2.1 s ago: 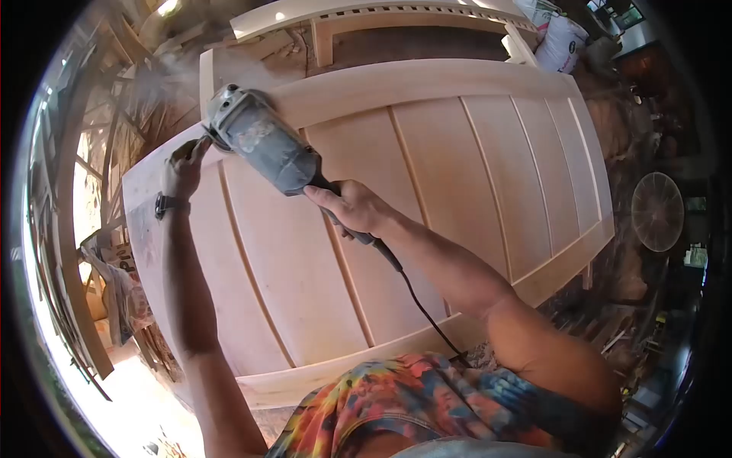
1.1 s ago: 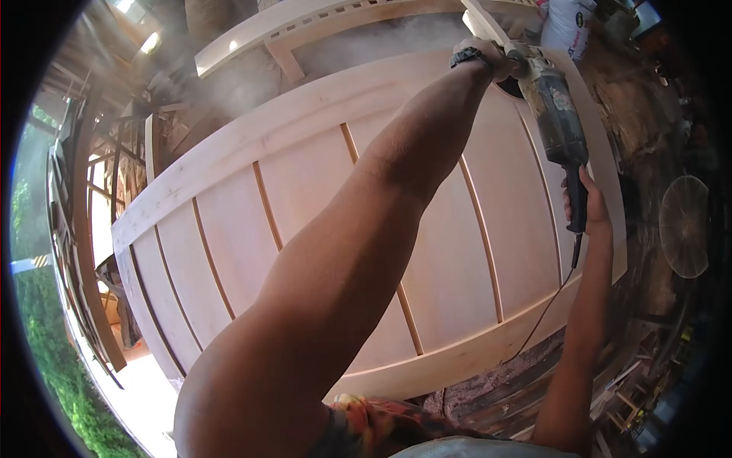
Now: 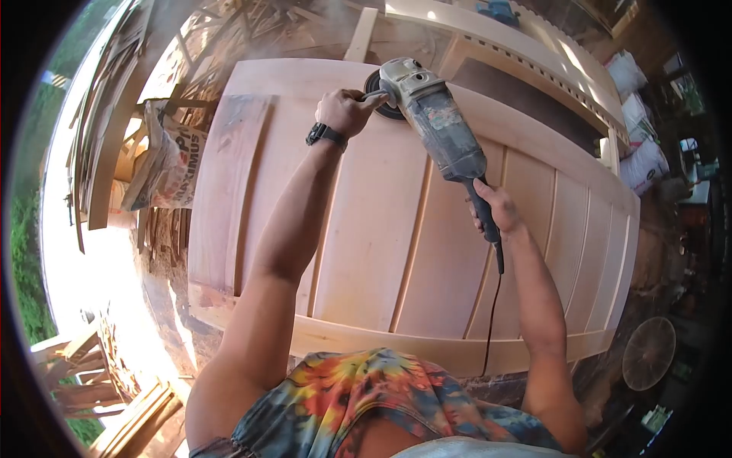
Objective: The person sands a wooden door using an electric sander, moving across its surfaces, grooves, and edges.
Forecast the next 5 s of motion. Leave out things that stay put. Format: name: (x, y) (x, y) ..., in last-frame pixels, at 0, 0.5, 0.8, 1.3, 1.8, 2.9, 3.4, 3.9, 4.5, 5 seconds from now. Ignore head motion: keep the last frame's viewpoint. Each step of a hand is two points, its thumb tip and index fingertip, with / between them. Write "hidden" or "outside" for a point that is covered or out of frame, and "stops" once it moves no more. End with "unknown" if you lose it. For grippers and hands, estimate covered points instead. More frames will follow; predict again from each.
gray corded electric sander: (440, 126) (302, 88) (263, 89) (387, 120) (593, 218) (589, 190) (398, 103) (241, 90) (448, 132) (593, 207)
left hand: (387, 96)/(369, 100) (251, 84)/(245, 94) (215, 90)/(214, 100) (319, 91)/(309, 102) (577, 178)/(562, 172) (571, 164)/(553, 158) (335, 86)/(321, 92) (196, 86)/(195, 94) (405, 83)/(391, 81) (586, 166)/(574, 153)
right hand: (477, 179)/(471, 200) (337, 117)/(351, 144) (286, 113)/(307, 136) (421, 168)/(427, 196) (597, 261)/(585, 271) (600, 232)/(588, 243) (441, 142)/(448, 168) (254, 118)/(274, 141) (459, 196)/(450, 213) (587, 254)/(571, 258)

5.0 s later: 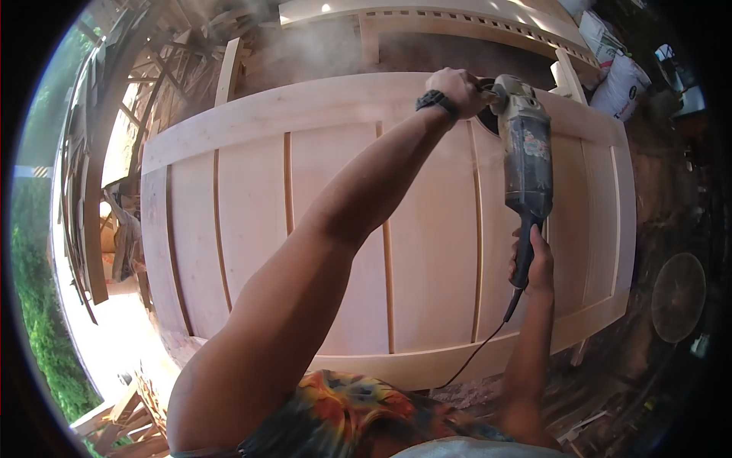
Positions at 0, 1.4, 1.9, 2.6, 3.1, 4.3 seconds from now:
gray corded electric sander: (528, 155) (296, 121) (173, 148) (140, 164) (230, 141) (303, 130)
left hand: (498, 101)/(479, 91) (245, 102)/(250, 99) (150, 140)/(152, 141) (122, 158)/(126, 156) (201, 118)/(203, 117) (255, 107)/(249, 109)
right hand: (537, 224)/(517, 234) (320, 181)/(332, 201) (183, 186)/(203, 199) (137, 195)/(158, 207) (240, 203)/(255, 221) (342, 192)/(351, 212)

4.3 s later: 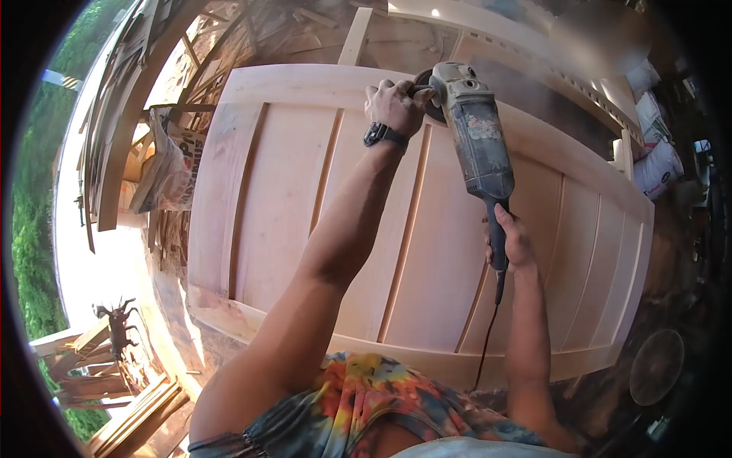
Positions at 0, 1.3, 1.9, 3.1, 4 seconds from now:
gray corded electric sander: (478, 137) (243, 87) (344, 101) (290, 101) (363, 134)
left hand: (431, 91)/(414, 88) (207, 79)/(204, 83) (304, 71)/(296, 72) (250, 80)/(244, 84) (314, 94)/(306, 94)
right hand: (500, 204)/(487, 221) (244, 115)/(265, 138) (355, 160)/(360, 186) (306, 145)/(319, 172) (373, 202)/(376, 226)

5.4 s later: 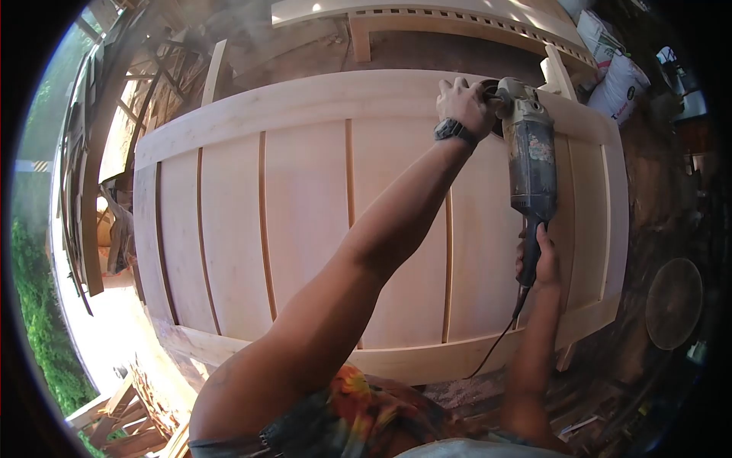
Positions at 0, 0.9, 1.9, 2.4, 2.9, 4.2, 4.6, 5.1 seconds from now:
gray corded electric sander: (532, 155) (336, 122) (222, 205) (261, 368) (247, 367) (255, 391) (232, 330) (228, 148)
left hand: (498, 104)/(487, 93) (276, 99)/(265, 105) (167, 220)/(173, 232) (231, 392)/(239, 397) (221, 389)/(229, 390) (240, 414)/(255, 418) (201, 354)/(210, 356) (171, 167)/(173, 181)
right hand: (542, 222)/(524, 236) (379, 184)/(385, 206) (292, 237)/(326, 246) (329, 388)/(347, 373) (308, 391)/(334, 375) (298, 406)/(319, 386) (294, 357)/(325, 341) (292, 160)/(329, 180)

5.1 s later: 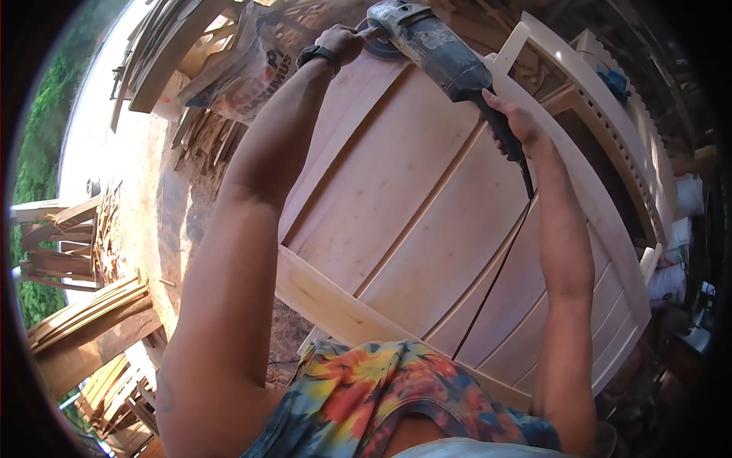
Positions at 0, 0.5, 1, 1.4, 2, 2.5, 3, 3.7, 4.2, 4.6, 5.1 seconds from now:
gray corded electric sander: (439, 54) (374, 149) (281, 274) (394, 184) (463, 80) (365, 212) (286, 262) (461, 85) (407, 117) (285, 249) (351, 178)
left hand: (378, 30)/(357, 42) (299, 150)/(288, 161) (234, 288)/(241, 300) (320, 181)/(309, 193) (397, 56)/(376, 66) (296, 225)/(293, 237) (236, 276)/(244, 285) (398, 61)/(376, 75) (334, 117)/(326, 139) (241, 276)/(252, 289) (287, 194)/(288, 211)
right hand: (484, 91)/(487, 121) (431, 188)/(447, 209) (338, 310)/(359, 297) (453, 236)/(459, 250) (511, 122)/(510, 148) (434, 252)/(448, 260) (342, 302)/(361, 290) (513, 130)/(511, 157) (475, 148)/(480, 171) (347, 271)/(375, 267) (424, 214)/(443, 229)

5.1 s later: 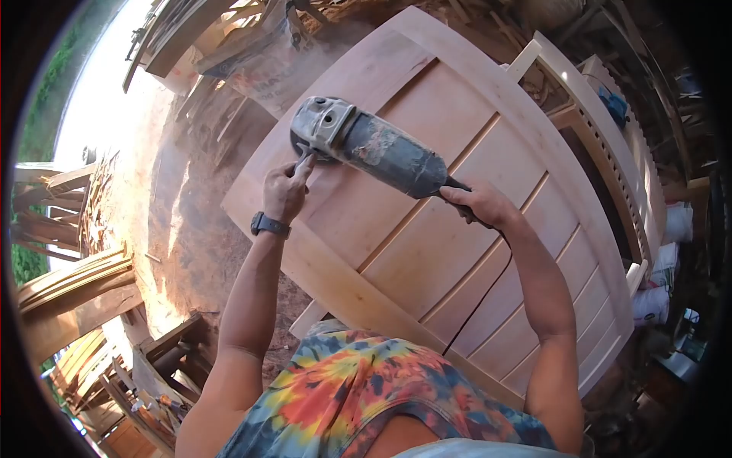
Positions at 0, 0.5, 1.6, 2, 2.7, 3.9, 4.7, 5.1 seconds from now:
gray corded electric sander: (377, 149) (478, 83) (286, 200) (347, 135) (444, 46) (387, 148) (456, 74) (424, 116)
left hand: (313, 157)/(308, 176) (422, 59)/(401, 74) (236, 224)/(245, 239) (283, 131)/(281, 140) (396, 19)/(376, 32) (318, 134)/(310, 139) (400, 50)/(383, 61) (360, 104)/(350, 124)
right hand: (441, 189)/(456, 207) (522, 128)/(519, 152) (349, 221)/(376, 224) (399, 181)/(412, 198) (479, 84)/(478, 109) (429, 214)/(439, 233) (498, 116)/(501, 140) (478, 159)/(485, 178)

